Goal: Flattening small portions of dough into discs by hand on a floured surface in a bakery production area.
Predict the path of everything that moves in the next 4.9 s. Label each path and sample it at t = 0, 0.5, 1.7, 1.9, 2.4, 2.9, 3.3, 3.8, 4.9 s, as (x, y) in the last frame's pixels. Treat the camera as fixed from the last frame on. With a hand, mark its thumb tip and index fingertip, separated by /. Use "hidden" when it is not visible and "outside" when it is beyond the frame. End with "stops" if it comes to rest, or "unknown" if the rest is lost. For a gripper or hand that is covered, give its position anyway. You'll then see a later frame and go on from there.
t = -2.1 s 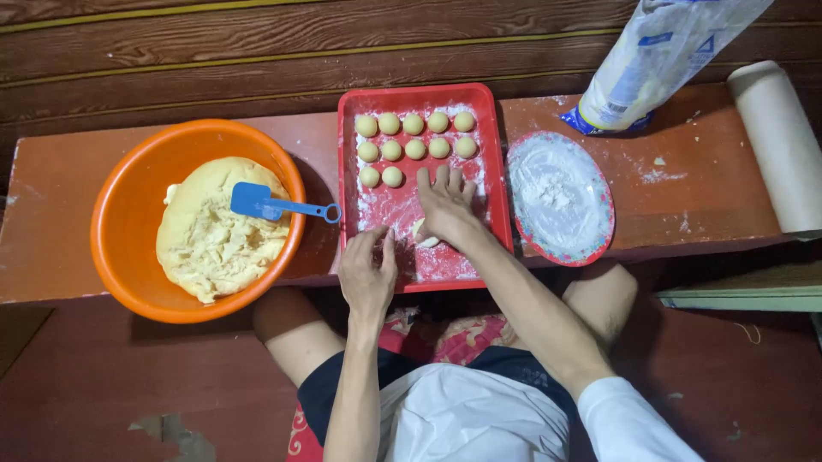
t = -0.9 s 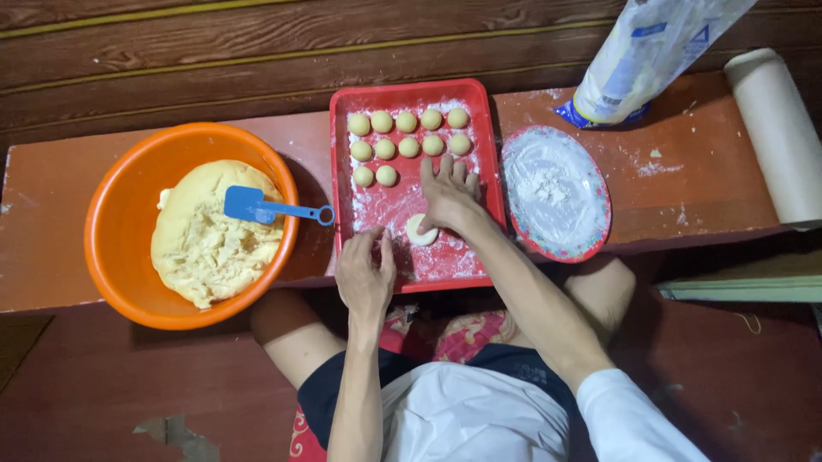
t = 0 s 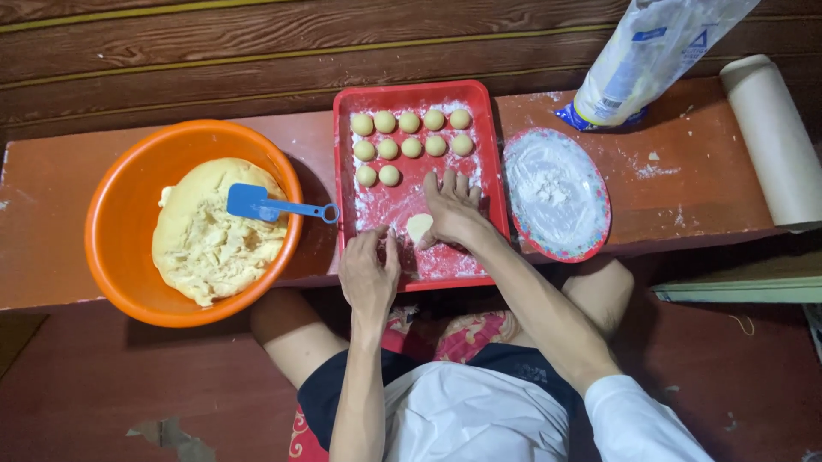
right hand: (424, 246)/(431, 184) (424, 237)/(439, 174) (428, 247)/(429, 190) (421, 244)/(424, 189) (415, 230)/(426, 177) (441, 236)/(448, 188) (434, 245)/(439, 190) (418, 243)/(422, 183) (411, 230)/(411, 165)

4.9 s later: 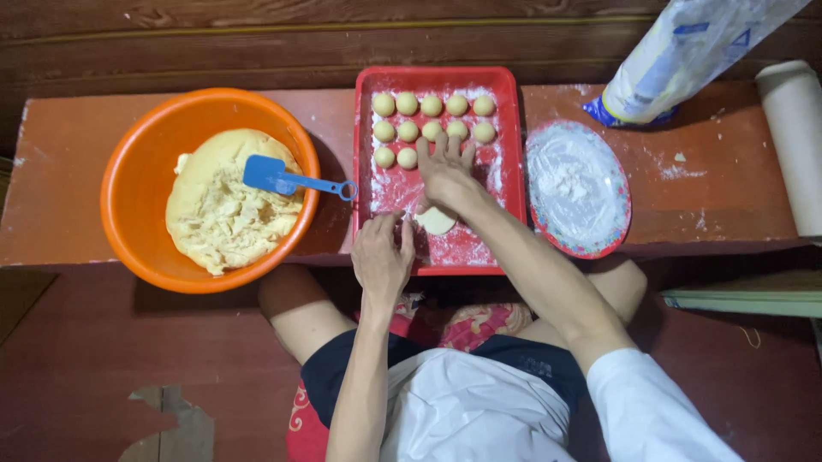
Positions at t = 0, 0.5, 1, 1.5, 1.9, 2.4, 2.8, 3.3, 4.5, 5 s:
left hand: (407, 221)/(404, 216) (407, 222)/(404, 217) (404, 224)/(403, 220) (406, 221)/(403, 218) (405, 221)/(402, 218) (405, 219)/(402, 215) (405, 221)/(402, 216) (406, 222)/(403, 219) (407, 222)/(402, 219) (455, 295)/(434, 225)
right hand: (421, 218)/(426, 152) (428, 219)/(432, 153) (443, 217)/(452, 152) (442, 226)/(456, 156) (434, 219)/(447, 156) (437, 224)/(448, 166) (438, 227)/(451, 170) (420, 218)/(434, 163) (432, 212)/(450, 164) (473, 180)/(478, 174)

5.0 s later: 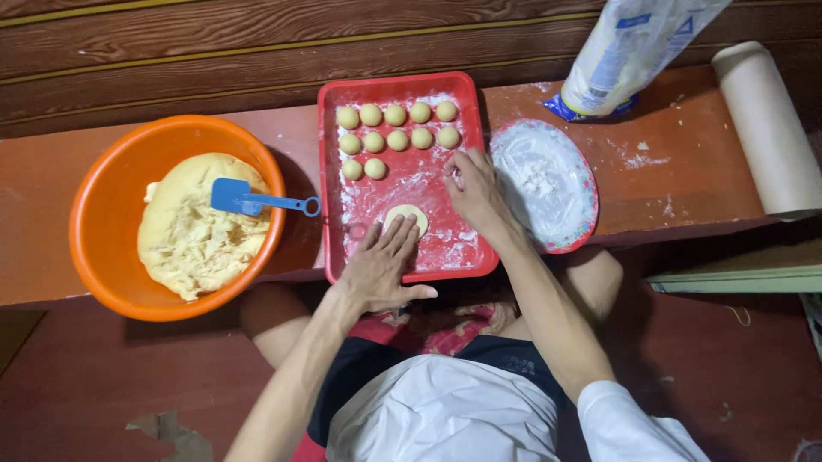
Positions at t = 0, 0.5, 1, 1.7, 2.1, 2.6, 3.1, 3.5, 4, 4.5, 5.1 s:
left hand: (437, 297)/(413, 229) (438, 292)/(419, 222) (442, 295)/(422, 219) (422, 253)/(393, 198) (392, 251)/(363, 209) (397, 262)/(363, 206) (395, 261)/(361, 205) (396, 261)/(363, 208) (396, 266)/(363, 213) (398, 263)/(368, 216) (394, 253)/(376, 218)
right hand: (447, 182)/(450, 175) (445, 190)/(445, 176) (449, 194)/(446, 176) (422, 226)/(405, 209) (406, 261)/(398, 223) (403, 256)/(394, 220) (417, 254)/(393, 232) (414, 267)/(398, 238) (406, 279)/(406, 231) (405, 266)/(400, 224) (401, 245)/(393, 211)

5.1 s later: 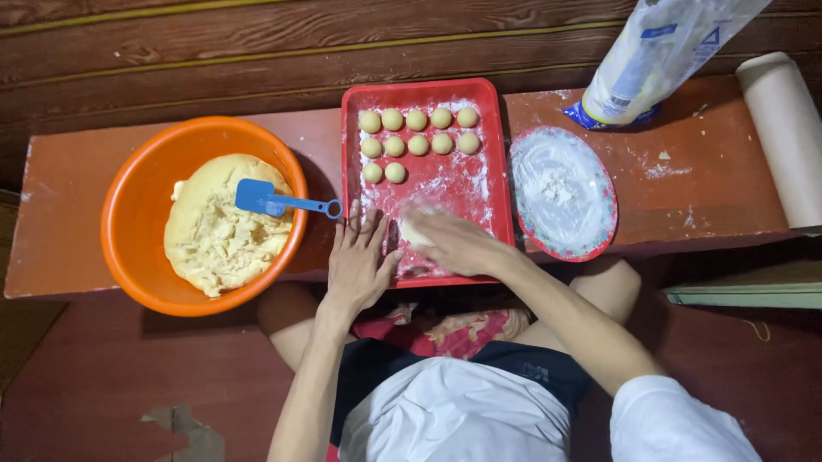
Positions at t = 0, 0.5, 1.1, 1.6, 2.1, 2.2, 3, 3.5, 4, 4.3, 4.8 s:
flattened pale dough disc: (421, 228) (418, 220) (422, 235) (420, 210) stops
left hand: (404, 253)/(387, 218) (399, 229)/(420, 202) (431, 237)/(430, 228) (389, 226)/(389, 219) (385, 231)/(383, 227) stops
right hand: (411, 246)/(404, 212) (456, 216)/(444, 194) (443, 237)/(434, 231) (449, 221)/(434, 224) (414, 239)/(415, 205) (412, 239)/(412, 207) (408, 238)/(405, 210) (404, 239)/(399, 212) (417, 262)/(420, 230) (421, 249)/(427, 214) (399, 244)/(403, 206)

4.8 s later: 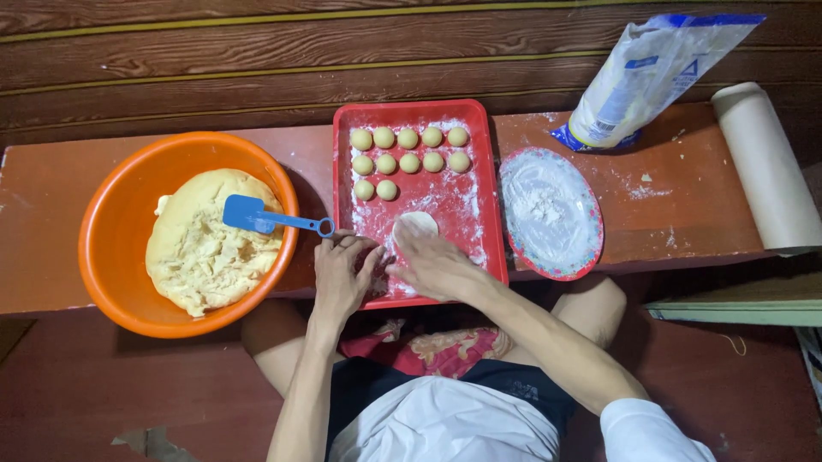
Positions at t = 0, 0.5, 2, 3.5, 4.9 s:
right hand: (392, 267)/(396, 229) (419, 251)/(407, 182) (414, 244)/(420, 180) (416, 241)/(418, 172) (415, 250)/(426, 199)

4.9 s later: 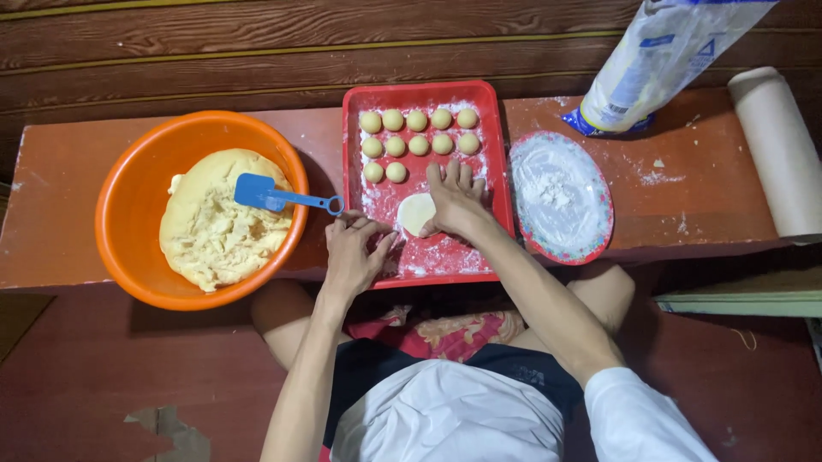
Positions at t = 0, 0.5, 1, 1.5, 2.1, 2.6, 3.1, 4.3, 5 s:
flattened pale dough disc: (420, 214) (420, 217) (419, 215) (420, 212) (420, 211) (421, 210) (420, 214) (431, 220) (439, 218)
left hand: (394, 237)/(390, 235) (393, 238)/(389, 235) (393, 238)/(389, 235) (394, 236)/(391, 233) (393, 235)/(390, 231) (395, 235)/(391, 231) (395, 239)/(392, 234) (433, 211)/(432, 207) (431, 207)/(426, 192)
right hand: (423, 235)/(435, 183) (436, 226)/(448, 169) (408, 234)/(418, 153) (397, 217)/(413, 157) (405, 199)/(424, 145) (435, 219)/(449, 167) (410, 232)/(421, 174) (440, 224)/(442, 184) (442, 212)/(441, 198)

